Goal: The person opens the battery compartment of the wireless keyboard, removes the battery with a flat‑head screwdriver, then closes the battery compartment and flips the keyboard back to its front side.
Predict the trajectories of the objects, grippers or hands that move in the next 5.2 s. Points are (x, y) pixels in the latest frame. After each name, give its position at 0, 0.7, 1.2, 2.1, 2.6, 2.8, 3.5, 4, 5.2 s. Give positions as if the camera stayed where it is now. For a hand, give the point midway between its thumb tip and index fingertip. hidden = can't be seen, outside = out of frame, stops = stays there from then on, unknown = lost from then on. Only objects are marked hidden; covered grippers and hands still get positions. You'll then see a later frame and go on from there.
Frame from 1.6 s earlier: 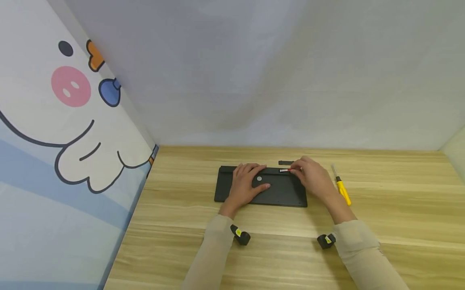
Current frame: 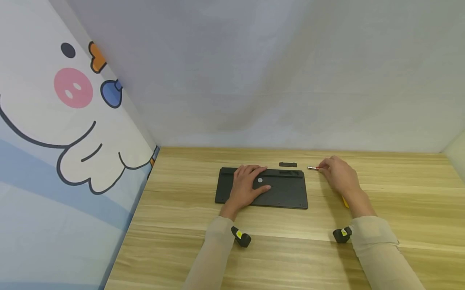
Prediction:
right hand: (311, 168) (304, 162) (289, 162) (283, 163) (286, 159) (287, 160) (286, 165) (285, 168) (283, 171)

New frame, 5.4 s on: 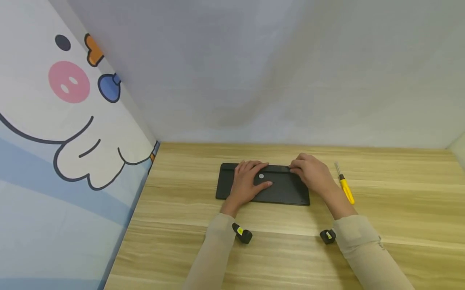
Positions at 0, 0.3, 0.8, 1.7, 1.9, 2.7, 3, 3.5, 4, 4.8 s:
black wireless keyboard: (263, 184) (263, 184) (263, 184) (263, 184) (262, 186) (267, 180) (273, 175) (275, 168) (274, 165) (269, 165)
right hand: (284, 168) (285, 169) (300, 170) (337, 187) (337, 189) (336, 190) (336, 189) (336, 189) (336, 189) (323, 177)

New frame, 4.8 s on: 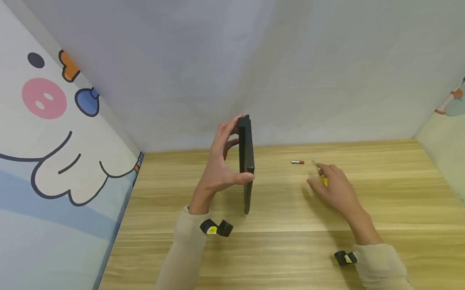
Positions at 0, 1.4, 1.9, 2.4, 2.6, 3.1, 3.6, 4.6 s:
black wireless keyboard: (247, 163) (255, 166) (251, 166) (249, 167) (247, 168) (246, 169) (247, 172) (249, 181)
left hand: (244, 142) (244, 146) (230, 143) (218, 150) (213, 156) (205, 164) (204, 171) (208, 181)
right hand: (304, 172) (258, 193) (261, 193) (272, 188) (276, 185) (281, 178) stops

